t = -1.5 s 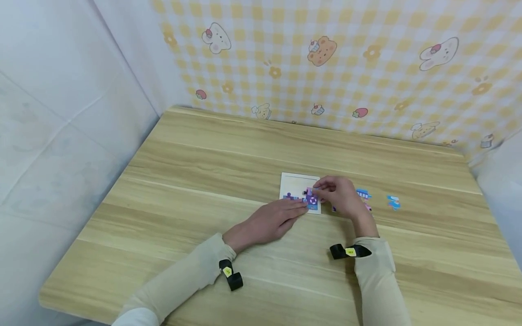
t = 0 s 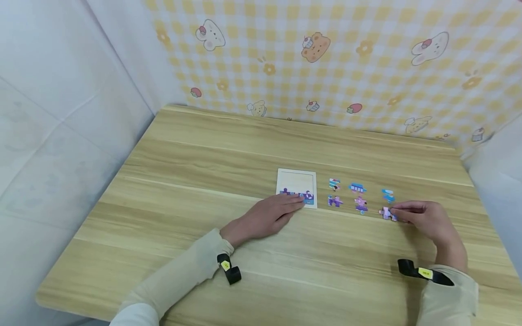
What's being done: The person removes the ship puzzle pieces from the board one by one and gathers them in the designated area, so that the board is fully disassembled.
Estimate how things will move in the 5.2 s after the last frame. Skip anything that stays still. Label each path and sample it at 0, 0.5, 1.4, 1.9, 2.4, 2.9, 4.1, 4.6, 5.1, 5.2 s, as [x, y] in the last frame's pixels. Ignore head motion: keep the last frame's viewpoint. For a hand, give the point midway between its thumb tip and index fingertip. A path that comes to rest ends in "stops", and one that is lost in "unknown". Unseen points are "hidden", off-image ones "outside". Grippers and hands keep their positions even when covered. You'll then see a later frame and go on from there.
right hand: [390, 211] [391, 210] [390, 196] [358, 191] [284, 186] [282, 193] stops

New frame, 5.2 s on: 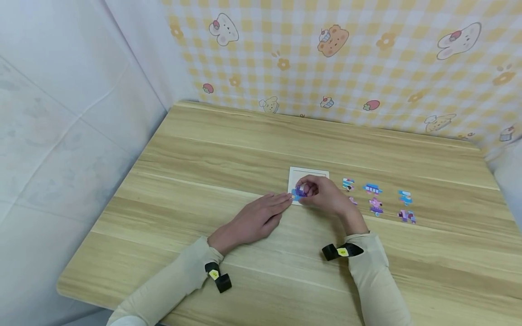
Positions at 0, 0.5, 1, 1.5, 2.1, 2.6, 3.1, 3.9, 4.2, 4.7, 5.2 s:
blue and purple corner puzzle piece: [298, 193] [297, 193] [298, 193] [298, 192] [333, 217] [348, 223] stops
right hand: [297, 195] [296, 192] [297, 190] [299, 188] [333, 212] [348, 221] [348, 220] [339, 209] [313, 196] [304, 198] [303, 200]

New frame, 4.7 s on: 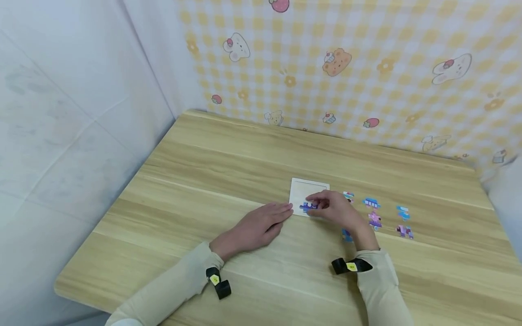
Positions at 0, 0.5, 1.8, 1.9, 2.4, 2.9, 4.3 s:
ship hull puzzle piece with windows: [308, 206] [309, 206] [308, 206] [308, 206] [322, 211] [374, 244] [375, 241]
right hand: [306, 206] [305, 208] [308, 205] [308, 205] [325, 210] [379, 241] [381, 236]

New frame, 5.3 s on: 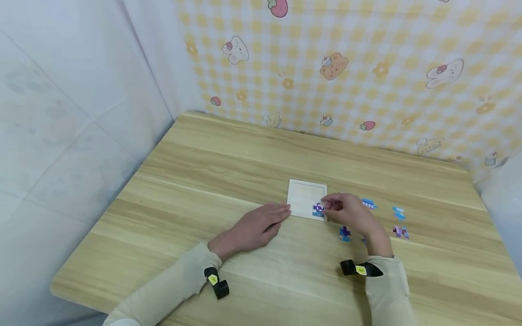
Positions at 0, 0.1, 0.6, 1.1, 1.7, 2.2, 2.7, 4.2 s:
lifebuoy corner puzzle piece: [319, 210] [319, 209] [319, 210] [317, 211] [318, 210] [319, 210] [351, 217] [402, 247]
left hand: [283, 219] [283, 219] [285, 219] [293, 207] [292, 210] stops
right hand: [320, 209] [317, 209] [316, 210] [315, 210] [316, 208] [317, 209] [353, 216] [401, 246]

